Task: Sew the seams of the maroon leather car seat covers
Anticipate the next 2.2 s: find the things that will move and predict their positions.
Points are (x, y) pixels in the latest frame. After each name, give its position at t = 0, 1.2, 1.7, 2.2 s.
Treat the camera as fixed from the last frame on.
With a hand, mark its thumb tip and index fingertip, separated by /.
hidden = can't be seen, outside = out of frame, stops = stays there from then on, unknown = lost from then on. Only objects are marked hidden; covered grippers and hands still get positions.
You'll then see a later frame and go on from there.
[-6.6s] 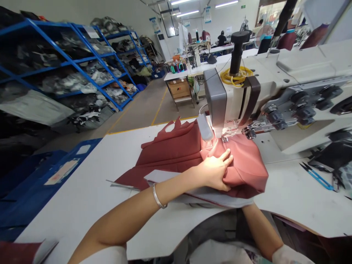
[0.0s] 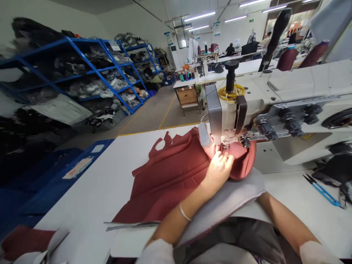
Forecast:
maroon leather car seat cover: (190, 177) (185, 197) (199, 207) (222, 224)
left hand: (229, 160)/(229, 160) (171, 248)/(167, 250) unknown

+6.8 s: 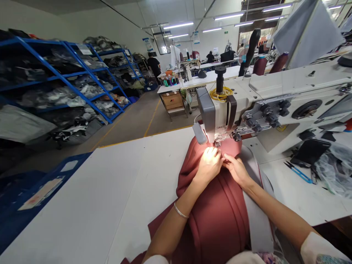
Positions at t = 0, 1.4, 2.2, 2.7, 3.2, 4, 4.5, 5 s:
maroon leather car seat cover: (216, 205) (213, 205) (216, 199) (217, 199) (217, 198) (219, 161) (219, 164) (226, 168)
left hand: (223, 159)/(222, 155) (220, 164)/(218, 161) (221, 164)/(217, 161) (215, 155)/(213, 152) (210, 251)/(202, 234) (207, 147)/(200, 148) unknown
right hand: (225, 156)/(224, 154) (222, 142)/(227, 148) (225, 145)/(228, 147) unknown

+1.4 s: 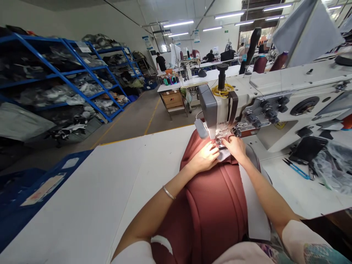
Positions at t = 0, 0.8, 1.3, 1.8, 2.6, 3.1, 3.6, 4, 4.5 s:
maroon leather car seat cover: (213, 198) (216, 193) (218, 192) (217, 192) (219, 156) (219, 160) (226, 163) stops
left hand: (220, 159)/(219, 157) (221, 159)/(217, 157) (215, 150)/(214, 147) (210, 242)/(202, 227) (208, 143)/(201, 144) unknown

